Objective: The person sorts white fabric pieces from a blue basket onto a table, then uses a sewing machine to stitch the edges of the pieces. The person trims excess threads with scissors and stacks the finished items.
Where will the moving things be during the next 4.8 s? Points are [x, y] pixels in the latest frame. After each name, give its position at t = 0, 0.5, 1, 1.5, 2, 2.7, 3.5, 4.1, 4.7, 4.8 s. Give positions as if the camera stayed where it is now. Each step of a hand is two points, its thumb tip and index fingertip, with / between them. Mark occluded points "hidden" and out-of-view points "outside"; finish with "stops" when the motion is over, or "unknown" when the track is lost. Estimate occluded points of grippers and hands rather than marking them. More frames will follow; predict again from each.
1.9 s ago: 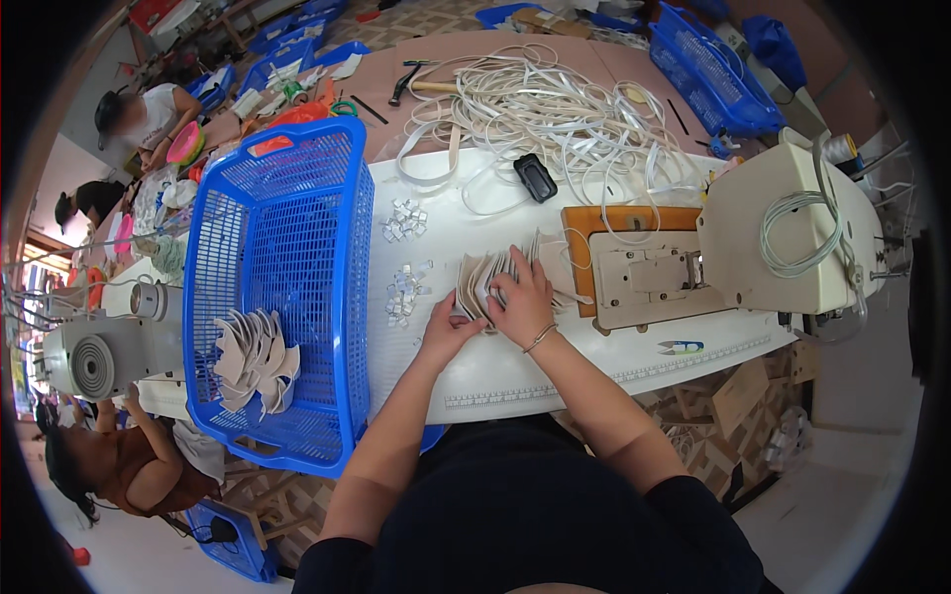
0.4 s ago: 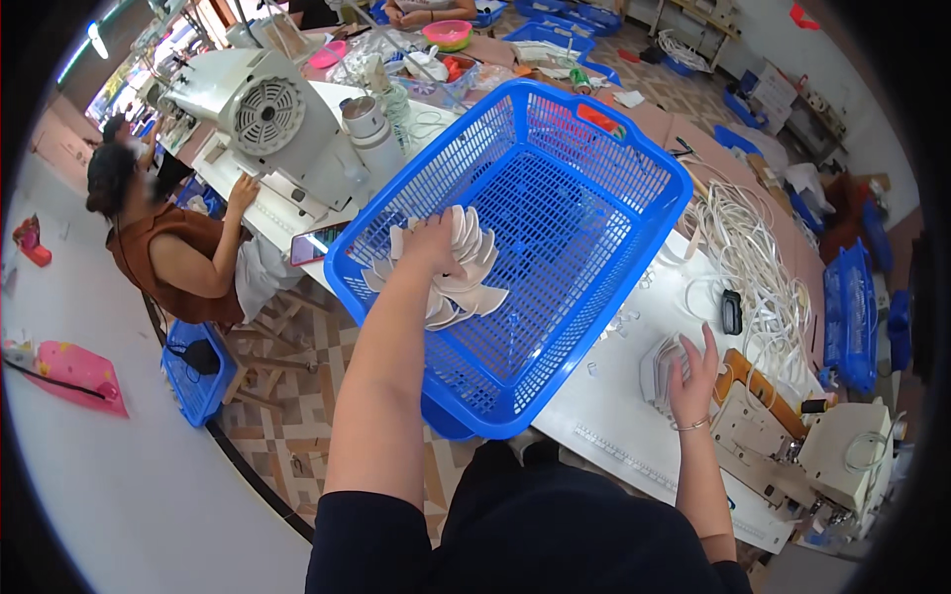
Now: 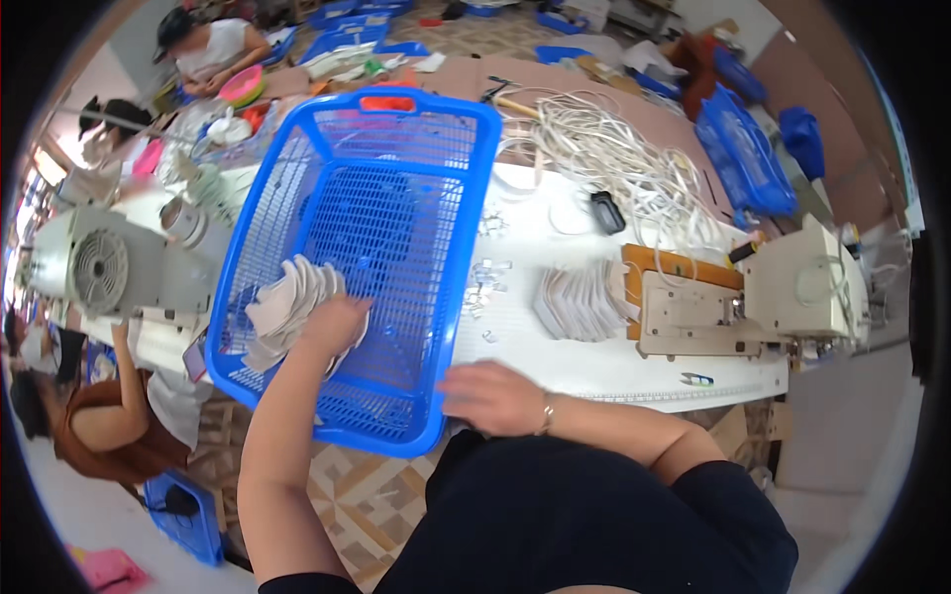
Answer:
stack of beige and white fabric pieces: [582, 301] [582, 301] [582, 301] [582, 301] [568, 299] [598, 316] stops
white fabric piece with beige backing: [336, 304] [392, 278] [527, 346] [488, 309] [530, 296] hidden hidden hidden hidden hidden
left hand: [352, 326]/[364, 307] [374, 267]/[375, 262] [513, 354]/[511, 337] [481, 311]/[478, 300] [532, 305]/[527, 292] [543, 429]/[537, 423] [571, 472]/[544, 465] [533, 447]/[537, 446] [577, 433]/[566, 417] [578, 431]/[569, 418]
right hand: [472, 404]/[458, 394] [488, 388]/[482, 370] [527, 346]/[514, 354] [582, 316]/[581, 313] [579, 315]/[588, 295] [627, 453]/[631, 451] [702, 400]/[706, 400] [698, 399]/[706, 403] [675, 416]/[682, 417] [656, 429]/[665, 422]

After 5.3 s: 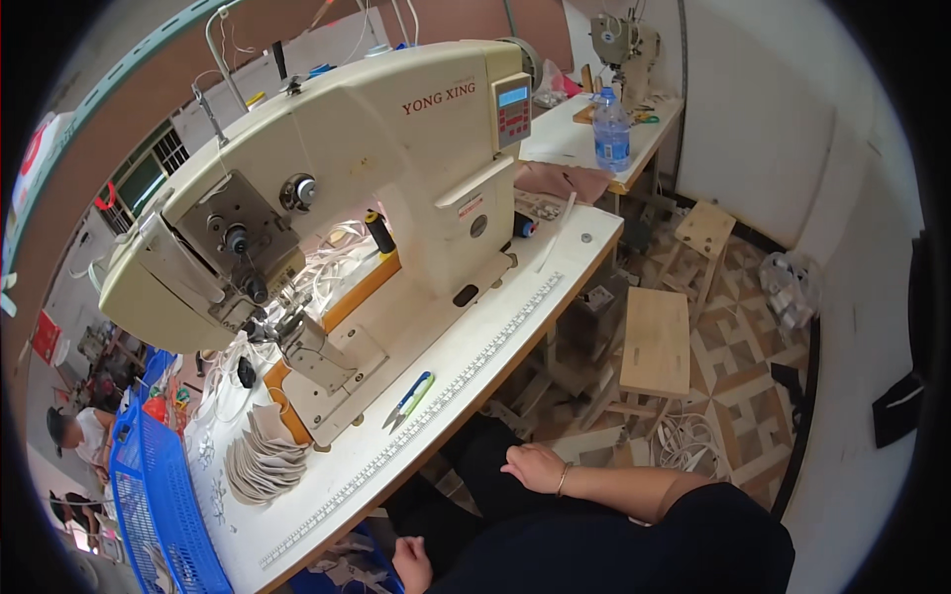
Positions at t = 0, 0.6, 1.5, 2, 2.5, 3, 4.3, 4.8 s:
stack of beige and white fabric pieces: [266, 457] [266, 457] [258, 477] [325, 448] [367, 276] [386, 287] [379, 300] [379, 300]
blue and green thread snips: [410, 401] [410, 401] [410, 401] [410, 401] [406, 417] [473, 341] [511, 310] [511, 310]
pile of small white tabs: [217, 499] [217, 499] [217, 499] [217, 499] [217, 499] [217, 499] [265, 490] [261, 496]
left hand: [421, 542]/[416, 549] [342, 531]/[337, 518] [258, 490]/[261, 475] [359, 488]/[326, 445] [403, 301]/[358, 274] [432, 305]/[377, 265] [273, 497]/[262, 486] [377, 446]/[365, 428]
right hand: [508, 476]/[520, 469] [498, 446]/[498, 442] [279, 488]/[274, 455] [370, 471]/[351, 431] [416, 391]/[411, 381] [484, 334]/[479, 317] [460, 312]/[462, 305] [429, 299]/[433, 294]

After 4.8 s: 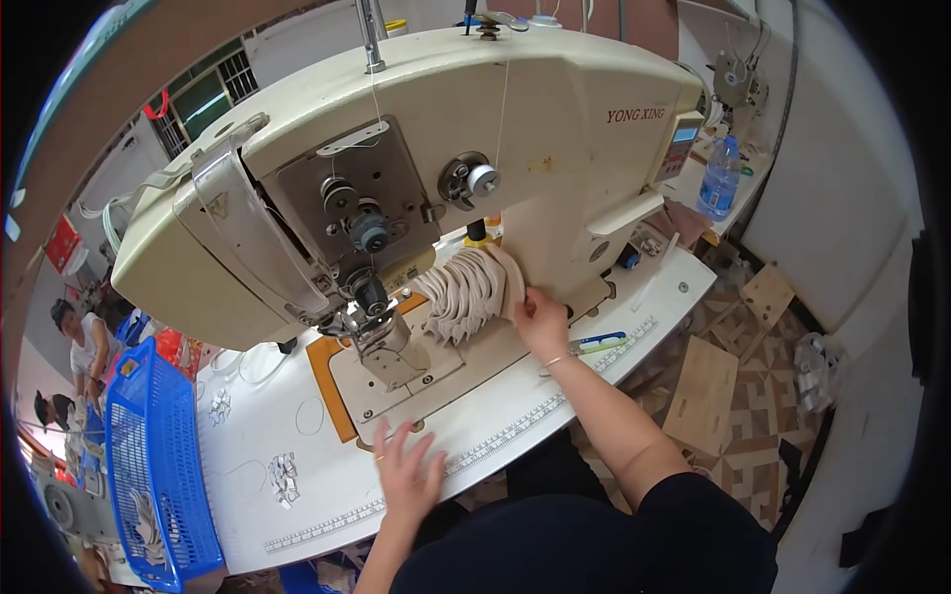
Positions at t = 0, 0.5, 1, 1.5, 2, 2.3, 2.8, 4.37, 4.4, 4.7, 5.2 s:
white fabric piece with beige backing: [514, 282] [475, 388] [413, 432] [422, 430] [411, 425] [400, 421] [409, 416] [454, 432] [454, 432] [464, 426] [440, 406]
beige curved fabric piece: hidden [520, 336] [512, 356] stops
pile of small white tabs: [220, 405] [220, 405] [220, 405] [220, 405] [220, 405] [220, 405] [220, 405] [220, 405] [220, 405] [220, 405] [300, 439]
left hand: [434, 455]/[427, 435] [472, 417]/[469, 396] [413, 455]/[413, 437] [296, 495]/[290, 488] [301, 491]/[300, 491] [357, 458]/[359, 451] [322, 472]/[314, 470] [268, 410]/[262, 402] [251, 401]/[244, 393] [257, 397]/[247, 391] [305, 398]/[304, 395]
right hand: [519, 304]/[524, 300] [522, 364]/[518, 341] [429, 414]/[417, 405] [439, 400]/[427, 396] [442, 415]/[428, 402] [436, 419]/[421, 401] [444, 413]/[430, 401] [482, 421]/[464, 406] [482, 419]/[464, 405] [488, 415]/[471, 398] [473, 419]/[464, 402]

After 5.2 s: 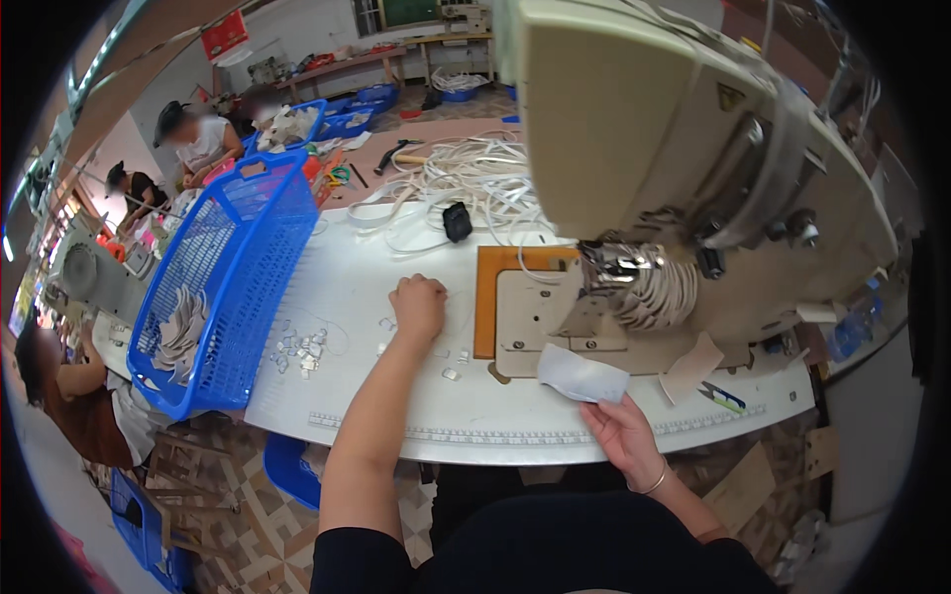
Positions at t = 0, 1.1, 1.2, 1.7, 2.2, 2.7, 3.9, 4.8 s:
white fabric piece with beige backing: [582, 374] [573, 368] [570, 368] [561, 371] [562, 373] [564, 368] [606, 317] [574, 314]
left hand: [439, 293]/[439, 289] [543, 373]/[534, 360] [539, 371]/[530, 355] [533, 377]/[522, 354] [532, 376]/[522, 354] [542, 369]/[538, 363] [575, 267]/[581, 265] [541, 262]/[547, 254]
right hand: [607, 402]/[604, 382] [583, 370]/[569, 353] [579, 370]/[564, 353] [567, 374]/[555, 358] [553, 377]/[551, 360] [559, 371]/[555, 353] [623, 285]/[630, 273] [764, 310]/[770, 307]

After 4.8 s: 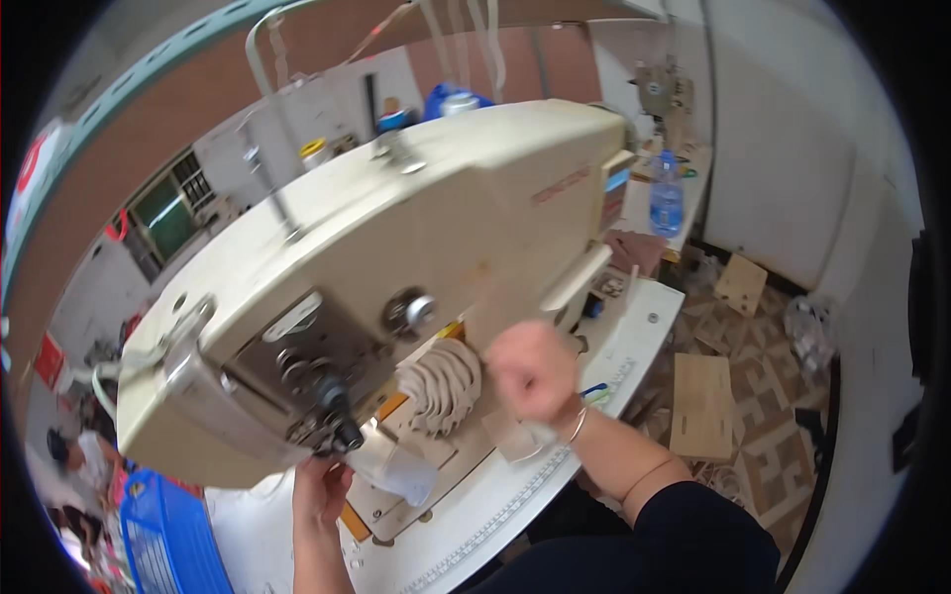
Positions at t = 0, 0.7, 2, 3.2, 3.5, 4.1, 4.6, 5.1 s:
white fabric piece with beige backing: [389, 465] [401, 455] [400, 461] [401, 459] [400, 457] [392, 458] [374, 440] [374, 430]
left hand: [333, 451]/[334, 441] [346, 443]/[348, 435] [350, 440]/[354, 431] [349, 436]/[354, 430] [348, 436]/[351, 426] [347, 437]/[348, 426] [352, 444]/[349, 441] [357, 449]/[353, 448]
right hand: [509, 349]/[510, 345] [439, 397]/[432, 385] [379, 438]/[376, 432] [384, 438]/[373, 431] [384, 437]/[380, 430] [387, 453]/[374, 430] [404, 445]/[376, 426] [410, 419]/[412, 415]

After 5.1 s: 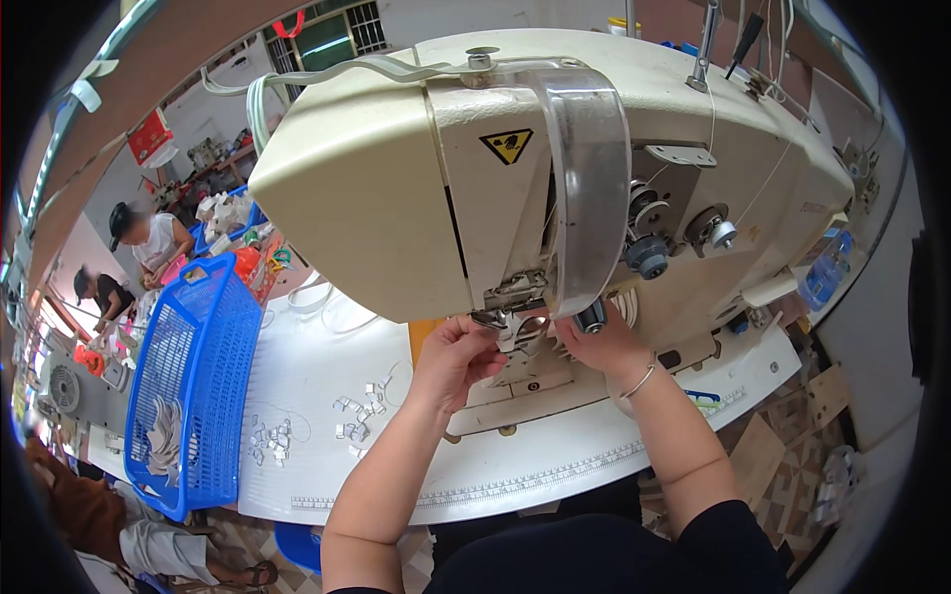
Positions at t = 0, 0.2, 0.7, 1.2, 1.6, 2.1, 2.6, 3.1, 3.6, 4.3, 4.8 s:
white fabric piece with beige backing: [517, 324] [511, 329] [513, 327] [515, 326] [515, 328] [516, 326] [515, 326] [502, 327] [485, 335] stops
left hand: [492, 334]/[487, 332] [489, 337]/[483, 327] [491, 354]/[501, 339] [492, 351]/[502, 335] [491, 350]/[501, 334] [493, 344]/[503, 335] [483, 335]/[489, 325] [491, 297]/[489, 283] [491, 333]/[488, 311] [491, 329]/[493, 312] [492, 322]/[495, 310]
right hand: [558, 331]/[559, 327] [558, 330]/[551, 326] [562, 328]/[532, 317] [560, 333]/[547, 311] [559, 327]/[539, 314] [563, 329]/[545, 312] [564, 329]/[549, 312] [567, 335]/[537, 316] [537, 348]/[532, 327] [530, 344]/[518, 325] [528, 342]/[518, 322]

